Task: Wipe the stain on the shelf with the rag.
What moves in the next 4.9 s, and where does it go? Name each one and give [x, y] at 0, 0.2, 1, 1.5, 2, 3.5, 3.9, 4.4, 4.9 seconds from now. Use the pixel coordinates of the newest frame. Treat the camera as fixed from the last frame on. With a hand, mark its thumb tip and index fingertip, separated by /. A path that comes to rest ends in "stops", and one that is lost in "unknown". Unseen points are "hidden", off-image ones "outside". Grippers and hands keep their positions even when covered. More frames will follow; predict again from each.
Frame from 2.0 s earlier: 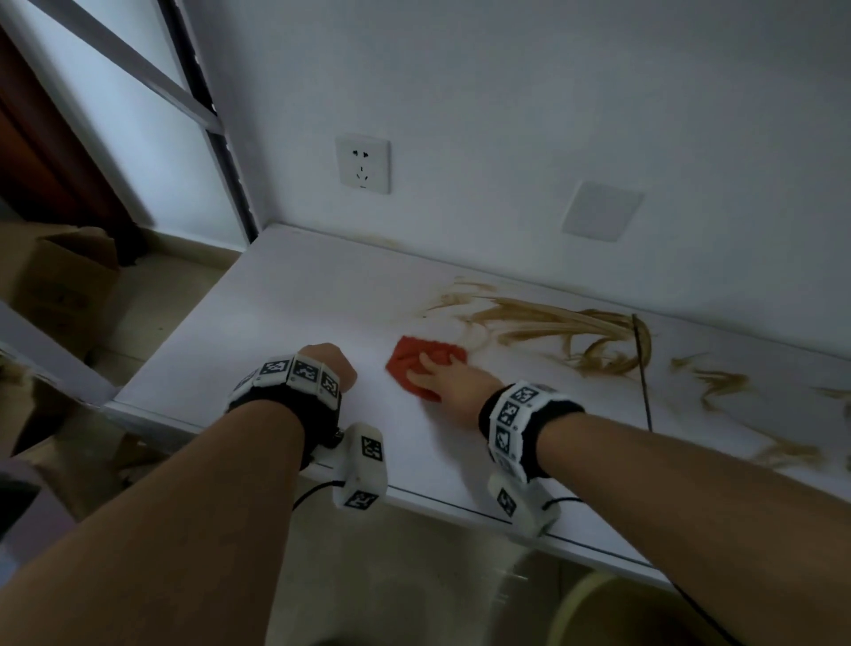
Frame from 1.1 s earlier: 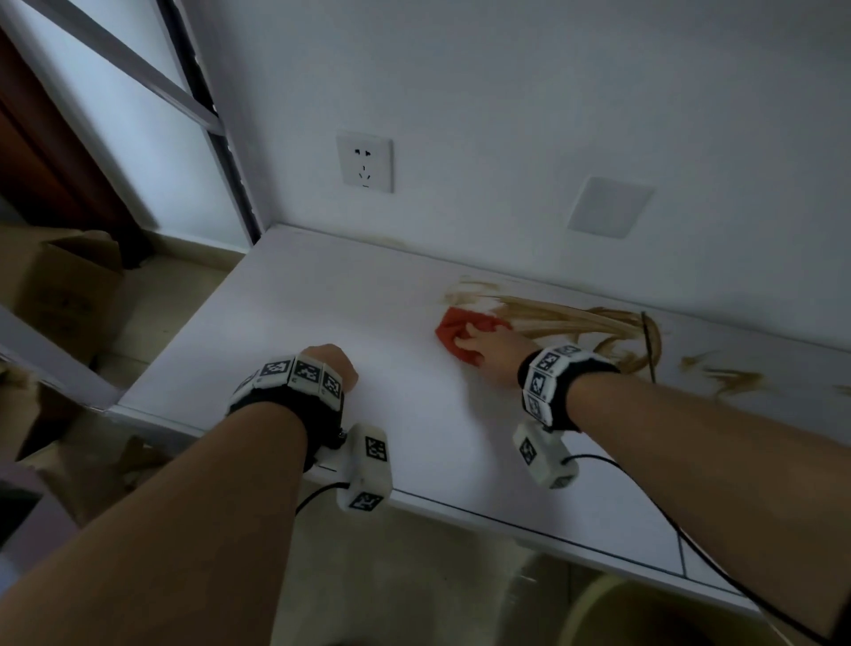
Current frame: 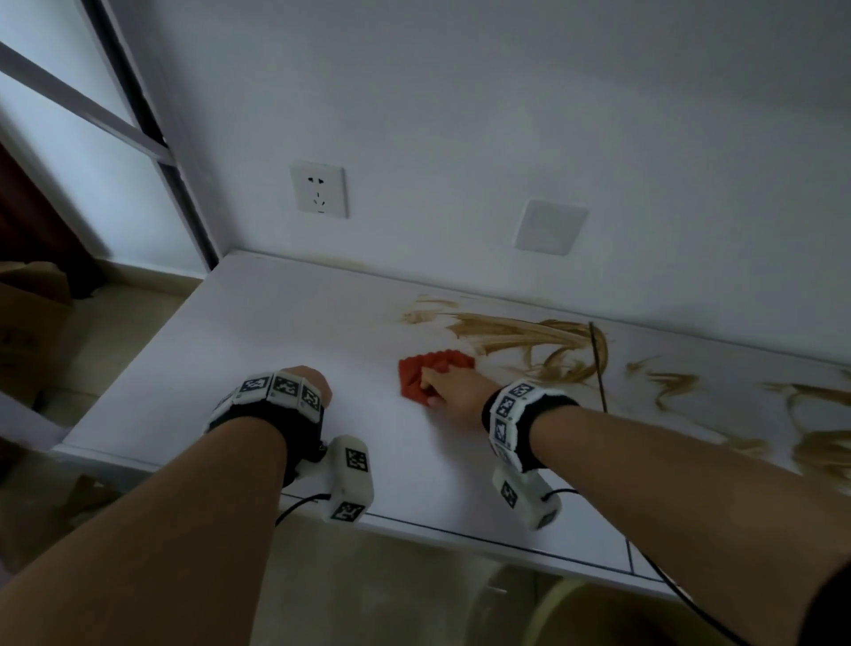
red rag: [432, 373] [384, 378] [402, 389] [472, 364] [443, 352] [498, 367] [530, 390] [548, 364] [509, 396]
left hand: [317, 396]/[301, 378] [321, 395]/[310, 386] [349, 394]/[348, 384] [346, 390]/[342, 393] [348, 386]/[347, 371] [393, 394]/[397, 376] [400, 388]/[397, 380] stops
right hand: [432, 400]/[428, 392] [395, 411]/[374, 391] [428, 416]/[386, 394] [474, 388]/[464, 367] [449, 367]/[443, 353] [499, 391]/[483, 366] [538, 426]/[512, 392] [560, 396]/[532, 361] [525, 433]/[492, 396]

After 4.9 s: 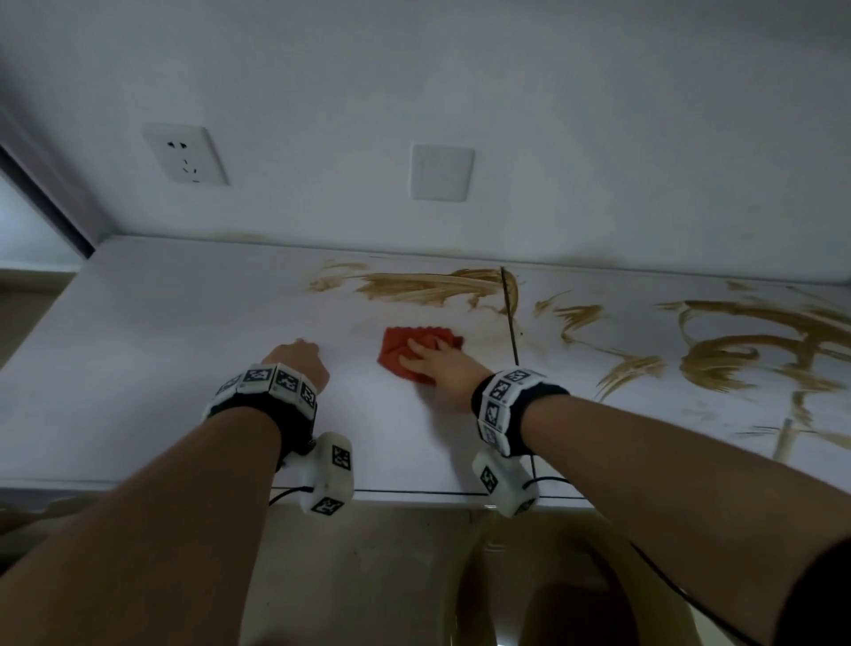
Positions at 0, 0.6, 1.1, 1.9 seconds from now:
red rag: [415, 350] [499, 331] [472, 352] [364, 353]
left hand: [307, 365]/[306, 346] [310, 359]/[306, 349] [313, 368]/[314, 381] [303, 355]/[306, 348]
right hand: [433, 384]/[400, 353] [494, 363]/[485, 328] [474, 361]/[455, 335] [377, 379]/[349, 362]

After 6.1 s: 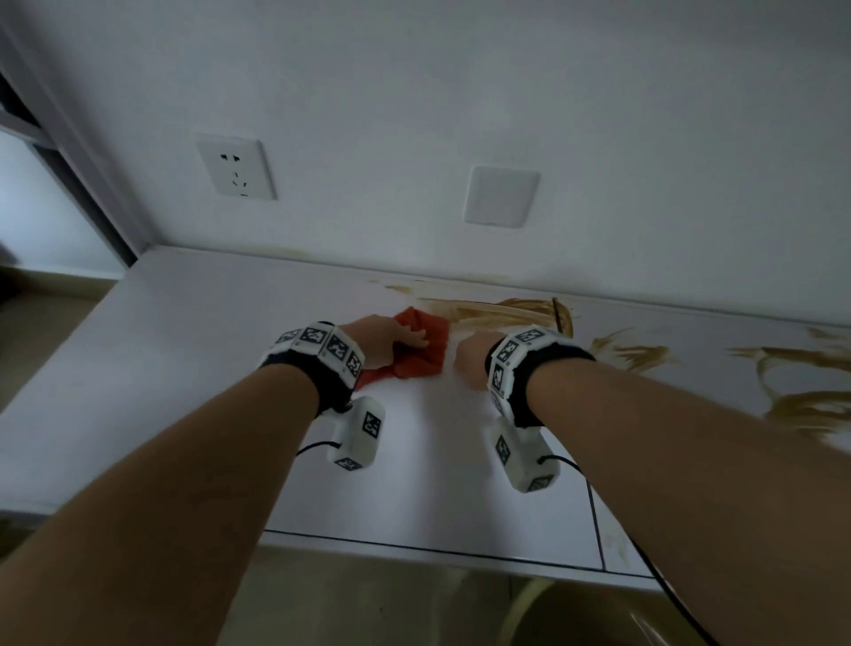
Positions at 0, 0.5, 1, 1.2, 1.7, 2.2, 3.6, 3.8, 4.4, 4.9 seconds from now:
red rag: [415, 345] [413, 325] [352, 337] [388, 337] [432, 380] [431, 350] [382, 319] [372, 297] [462, 304] [390, 299]
left hand: [411, 349]/[417, 344] [417, 338]/[423, 311] [351, 350]/[362, 329] [394, 346]/[401, 324] [362, 338]/[384, 320] [302, 358]/[318, 351] [312, 340]/[317, 341] [311, 342]/[315, 343] [311, 343]/[317, 347] [313, 339]/[309, 342]

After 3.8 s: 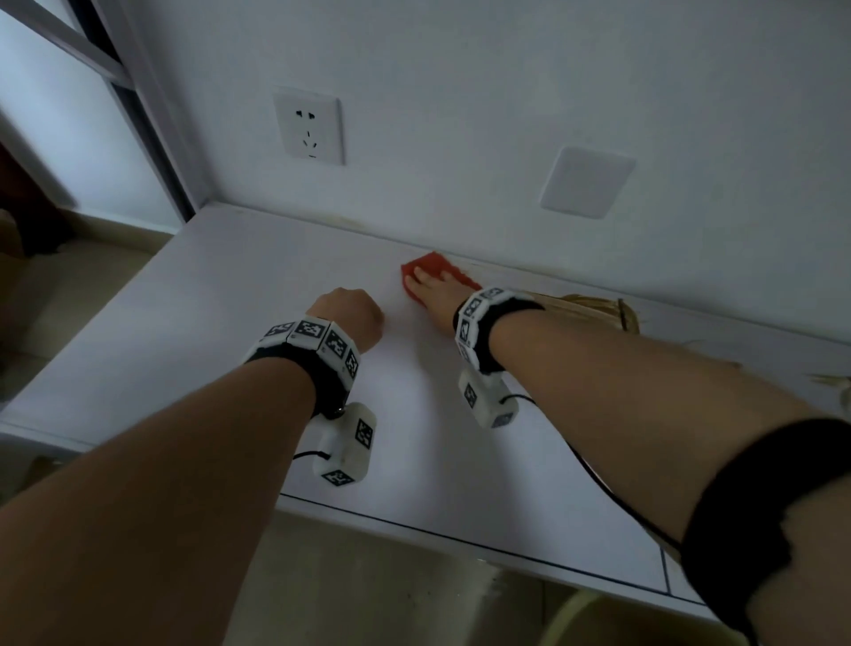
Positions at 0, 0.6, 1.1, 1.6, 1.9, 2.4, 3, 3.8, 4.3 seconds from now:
red rag: [435, 276] [529, 294] [453, 280] [502, 313] [471, 295] [527, 328] [585, 317] [617, 309] [551, 316]
left hand: [370, 315]/[371, 318] [370, 317]/[374, 322] [373, 313]/[366, 315] [373, 317]/[371, 330] [378, 317]/[379, 328] [389, 317]/[389, 330] [452, 326]/[459, 327] [454, 333]/[458, 343] [457, 336]/[459, 342]
right hand: [435, 306]/[408, 276] [522, 318]/[502, 285] [455, 307]/[425, 278] [505, 341]/[469, 306] [474, 320]/[440, 292] [523, 365]/[496, 323] [581, 351]/[554, 309] [609, 336]/[589, 300] [545, 349]/[518, 311]

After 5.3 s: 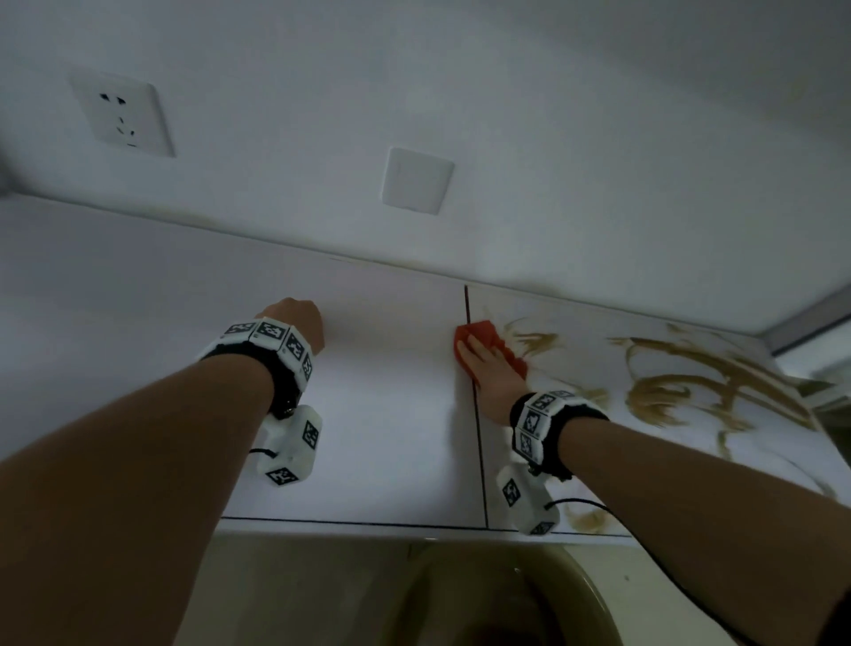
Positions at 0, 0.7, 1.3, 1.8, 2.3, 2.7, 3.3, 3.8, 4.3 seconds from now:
red rag: [484, 349] [491, 324] [444, 337] [491, 329] [411, 416] [504, 373] [479, 438] [581, 433] [516, 454]
left hand: [304, 333]/[304, 342] [303, 333]/[305, 342] [303, 340]/[306, 337] [299, 337]/[308, 328] [321, 374]/[329, 357] [331, 417]/[342, 397] [354, 405]/[371, 367] [533, 414]/[535, 415] [445, 347]/[438, 399]
right hand: [481, 384]/[461, 340] [486, 353]/[470, 315] [439, 367]/[419, 326] [486, 358]/[468, 319] [422, 460]/[381, 421] [501, 404]/[474, 361] [487, 429]/[462, 395] [589, 419]/[566, 390] [562, 428]/[568, 428]

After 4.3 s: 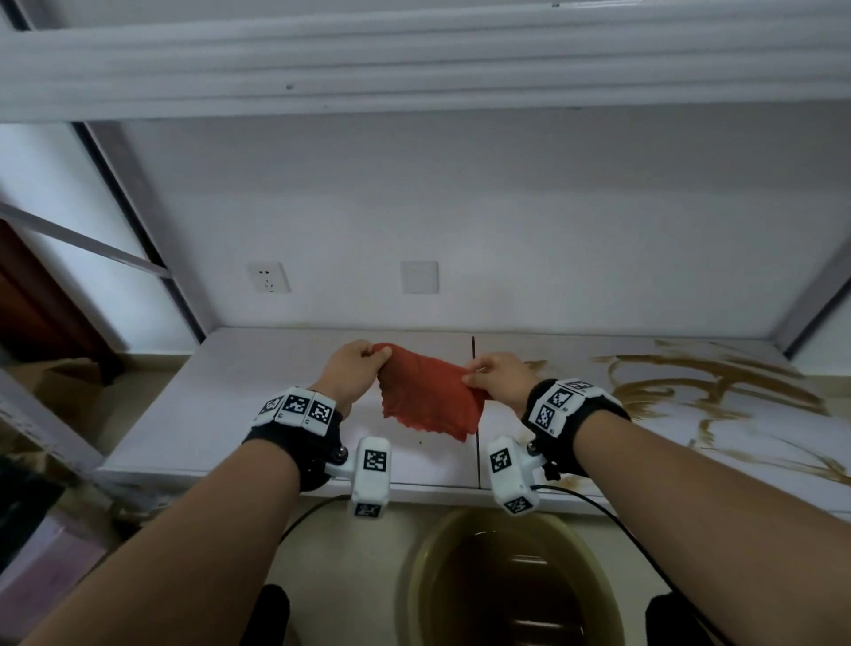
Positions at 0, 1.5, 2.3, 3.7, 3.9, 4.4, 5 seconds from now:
red rag: [428, 393] [441, 396] [442, 388] [459, 438] [458, 422] [462, 419] [435, 440]
left hand: [387, 347]/[380, 364] [397, 362]/[406, 356] [431, 354]/[424, 354] [412, 397]/[389, 412] [429, 384]/[418, 398] [416, 400]/[432, 400] [338, 431]/[355, 434]
right hand: [458, 383]/[457, 380] [479, 385]/[465, 381] [484, 342]/[481, 366] [483, 415]/[500, 423] [489, 384]/[498, 408] [476, 395]/[472, 392] [437, 435]/[432, 422]

